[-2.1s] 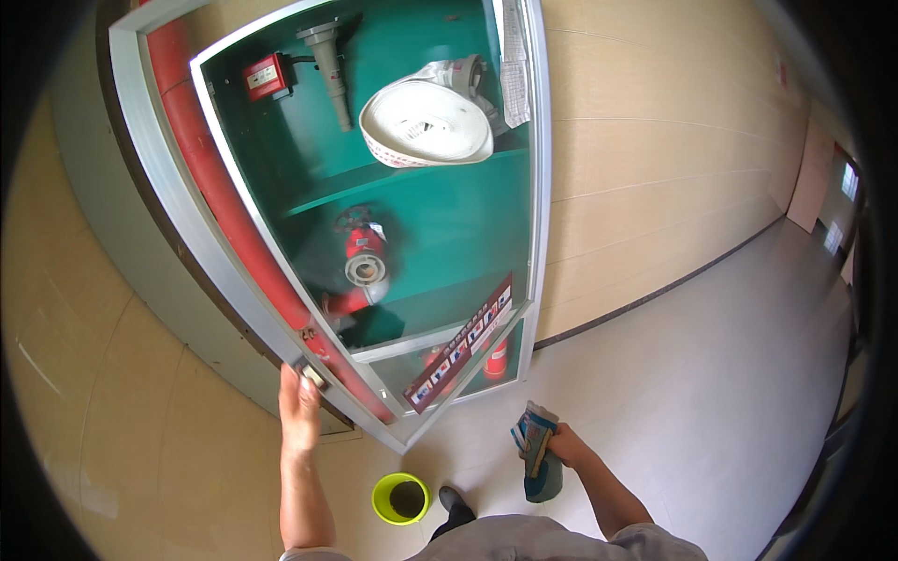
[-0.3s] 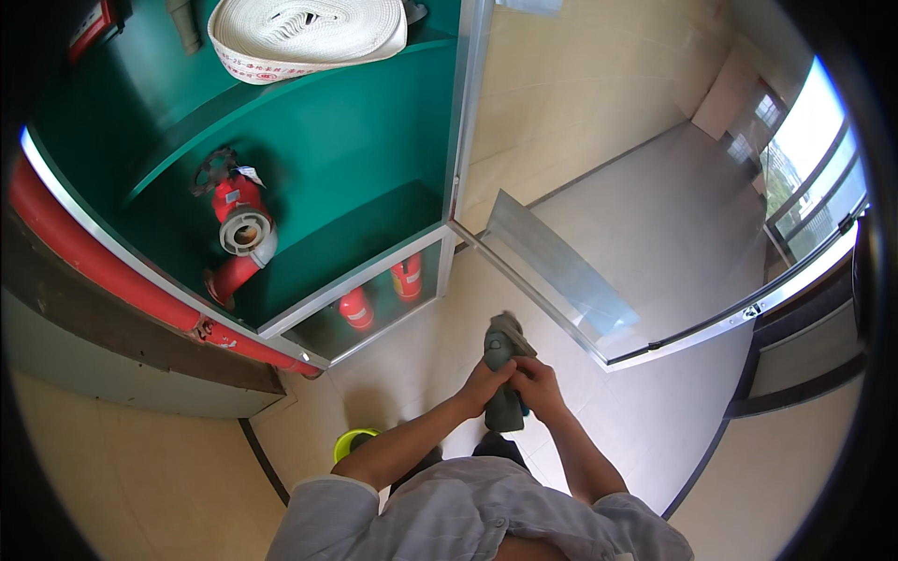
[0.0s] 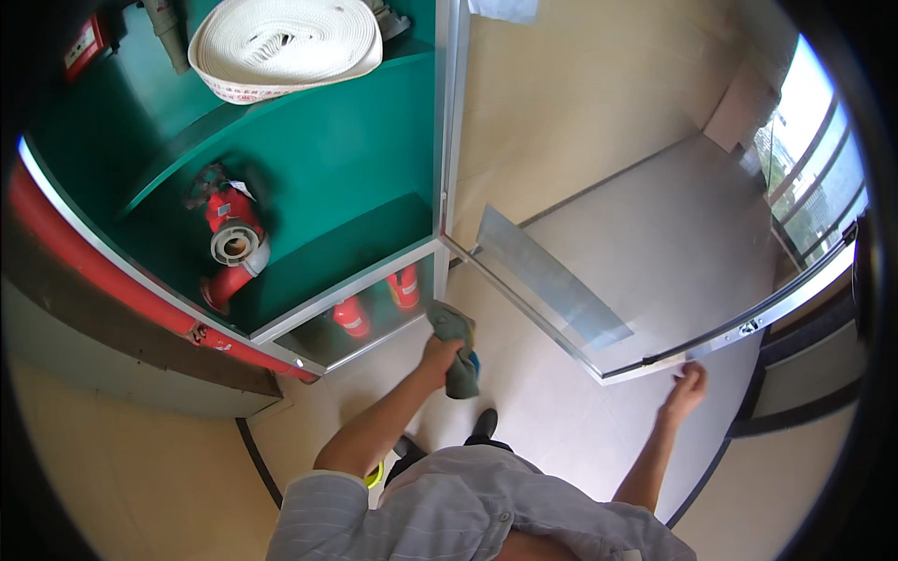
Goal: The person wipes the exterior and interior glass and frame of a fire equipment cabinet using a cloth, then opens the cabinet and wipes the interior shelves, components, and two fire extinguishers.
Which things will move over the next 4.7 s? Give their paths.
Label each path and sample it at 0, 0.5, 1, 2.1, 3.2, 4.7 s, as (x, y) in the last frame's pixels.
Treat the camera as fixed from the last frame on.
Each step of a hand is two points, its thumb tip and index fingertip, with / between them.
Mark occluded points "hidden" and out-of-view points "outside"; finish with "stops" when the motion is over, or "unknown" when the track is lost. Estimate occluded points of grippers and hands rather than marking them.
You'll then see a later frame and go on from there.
blue-grey cleaning cloth: (456, 348) (442, 235) (483, 274) (632, 356) hidden outside
metal-framed glass cabinet door: (631, 161) (643, 164) (651, 163) (649, 137) (646, 96) (658, 107)
left hand: (462, 339)/(462, 329) (454, 242)/(438, 222) (500, 279)/(487, 259) (643, 373)/(645, 361) unknown
right hand: (695, 364)/(689, 360) (734, 336)/(708, 327) (737, 352)/(709, 338) (719, 331)/(695, 321) (704, 333)/(686, 326) (713, 339)/(694, 332)

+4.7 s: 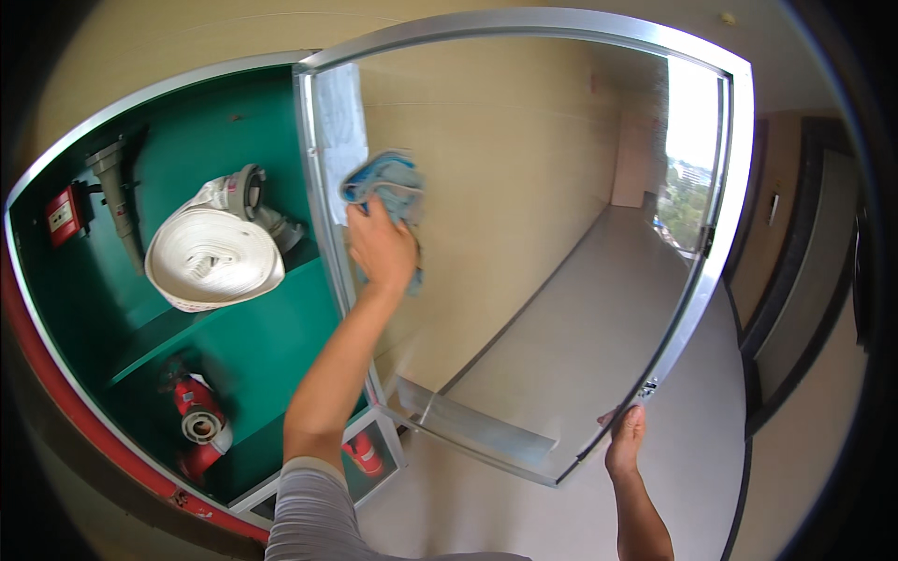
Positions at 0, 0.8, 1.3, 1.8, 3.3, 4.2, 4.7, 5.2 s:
blue-grey cleaning cloth: (386, 194) (600, 295) (343, 264) (482, 360) (410, 416) (551, 485) (556, 450) (457, 456)
metal-framed glass cabinet door: (519, 238) (526, 240) (532, 243) (505, 250) (541, 286) (517, 285) (511, 271) (532, 251)
left hand: (393, 222)/(374, 194) (572, 306)/(570, 284) (348, 281)/(328, 263) (487, 382)/(472, 369) (416, 416)/(395, 406) (551, 476)/(553, 467) (555, 444)/(556, 432) (462, 449)/(456, 434)
right hand: (637, 408)/(618, 411) (641, 408)/(621, 410) (641, 410)/(621, 412) (635, 409)/(614, 410) (645, 420)/(624, 418) (632, 420)/(614, 415) (630, 411)/(611, 408) (587, 472)/(587, 474)

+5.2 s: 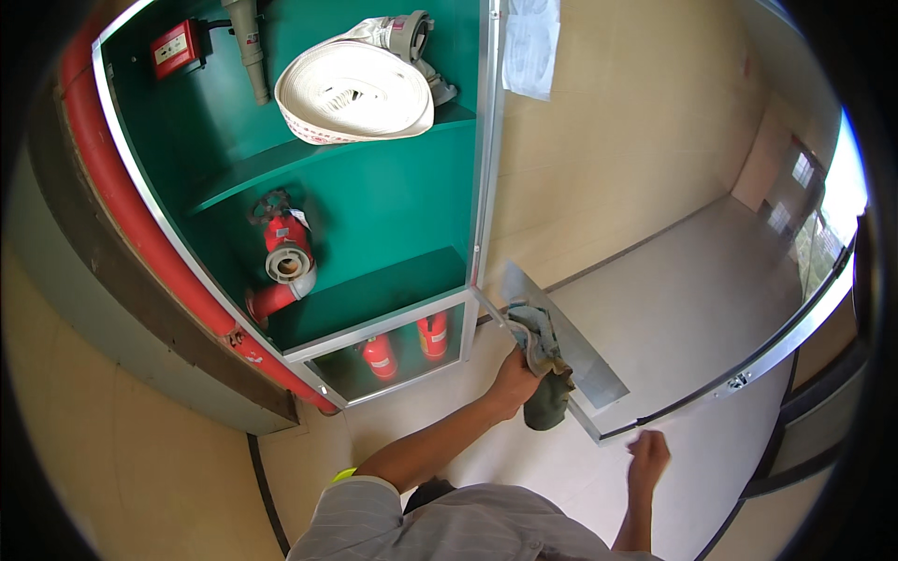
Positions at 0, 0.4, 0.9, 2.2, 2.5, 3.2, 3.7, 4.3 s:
blue-grey cleaning cloth: (543, 365) (468, 367) (445, 187) (221, 248) (289, 226) (341, 331) (295, 347) (408, 303)
left hand: (552, 359)/(550, 342) (473, 366)/(481, 363) (367, 351)/(374, 350) (166, 190)/(135, 192) (165, 195)/(139, 193) (163, 191)/(136, 194) (159, 197)/(133, 190) (275, 191)/(260, 168)
right hand: (641, 434)/(638, 436) (467, 377)/(473, 352) (448, 196)/(458, 173) (241, 247)/(233, 243) (281, 197)/(283, 189) (341, 322)/(339, 311) (300, 345)/(300, 341) (414, 300)/(415, 292)

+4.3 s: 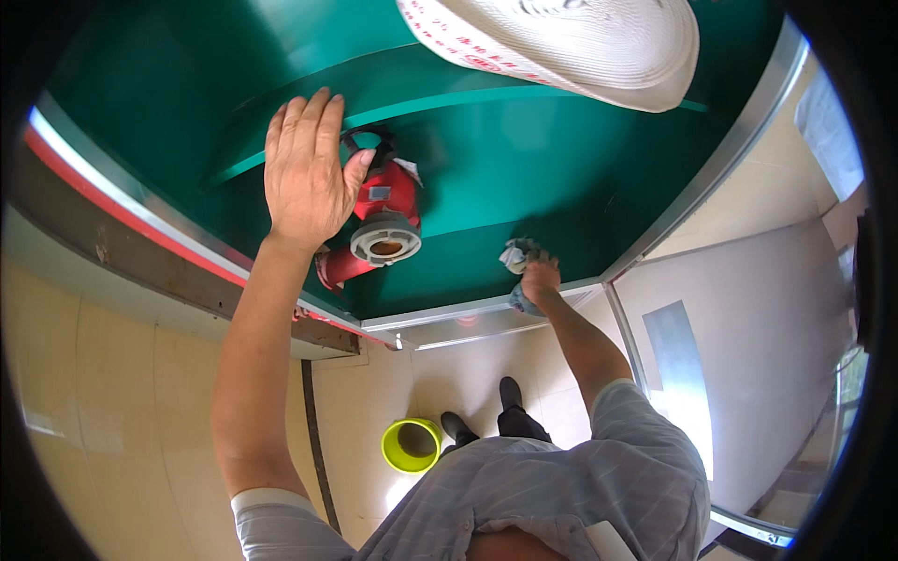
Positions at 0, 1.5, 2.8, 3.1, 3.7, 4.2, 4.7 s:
blue-grey cleaning cloth: (519, 269) (580, 229) (640, 164) (668, 109) (667, 130) (592, 247) (609, 221)
left hand: (371, 143)/(340, 98) (351, 149)/(320, 112) (357, 133)/(329, 104) (355, 133)/(329, 104) (363, 133)/(340, 101) (354, 140)/(336, 104) (354, 139)/(339, 103)
right hand: (528, 267)/(530, 257) (567, 245)/(571, 240) (645, 162)/(653, 151) (663, 94)/(670, 86) (660, 59)/(677, 58) (610, 230)/(604, 204) (640, 214)/(629, 182)

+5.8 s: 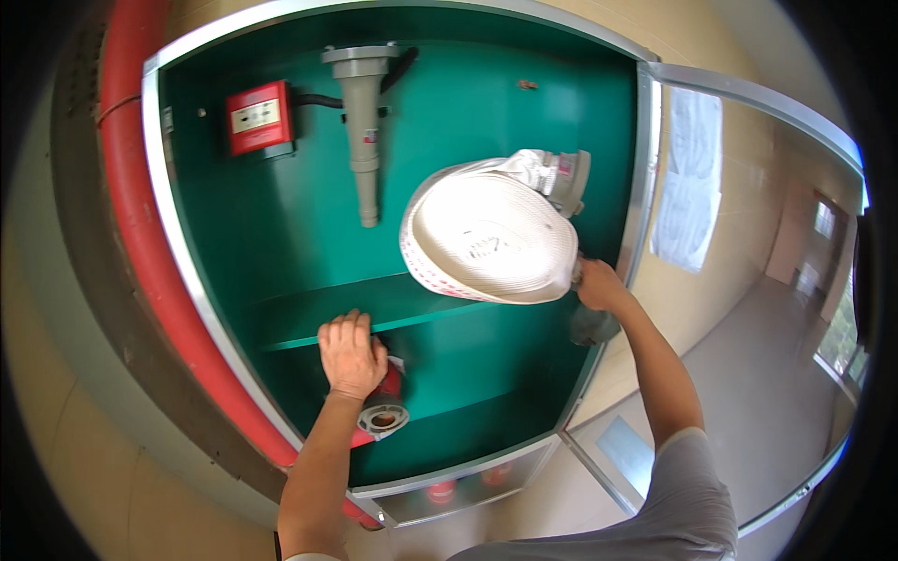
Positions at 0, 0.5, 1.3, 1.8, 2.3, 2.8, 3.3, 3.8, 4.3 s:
blue-grey cleaning cloth: (589, 316) (517, 415) (588, 307) (582, 305) (583, 318) (576, 295) (571, 302) (582, 269) (549, 377)
rolled white fire hose: (488, 236) (488, 236) (488, 236) (488, 236) (451, 242) (437, 242) (439, 248) (439, 242) (453, 235)
left hand: (376, 342)/(367, 314) (364, 338)/(361, 307) (361, 341)/(358, 311) (413, 300)/(401, 266) (579, 238)/(583, 230) (542, 223)/(539, 215) (551, 199)/(547, 201) (551, 206)/(549, 204) (566, 251)/(571, 242)
right hand: (583, 284)/(575, 271) (522, 396)/(518, 387) (596, 317)/(602, 289) (555, 263)/(562, 259) (560, 283)/(552, 279) (564, 272)/(557, 262) (539, 261)/(534, 255) (568, 279)/(573, 277) (554, 355)/(544, 339)

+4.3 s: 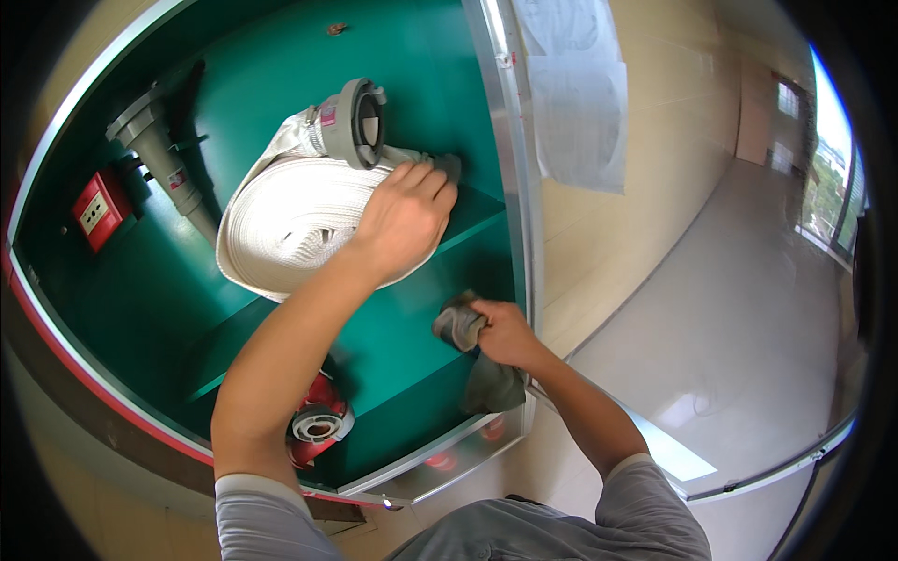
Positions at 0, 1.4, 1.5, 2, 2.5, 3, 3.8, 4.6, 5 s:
blue-grey cleaning cloth: (477, 351) (471, 422) (470, 422) (391, 476) (299, 448) (336, 447) (286, 393) (309, 430) (324, 483)
rolled white fire hose: (320, 227) (370, 209) stops
left hand: (438, 207)/(441, 194) (274, 421)/(270, 399) (257, 434)/(253, 416) (241, 440)/(240, 443) stops
right hand: (477, 325)/(461, 309) (482, 434)/(472, 416) (476, 438)/(465, 415) (394, 484)/(379, 470) (306, 459)/(291, 440) (345, 457)/(340, 446) (281, 387)/(261, 361) (326, 434)/(315, 431) (328, 479)/(309, 465)

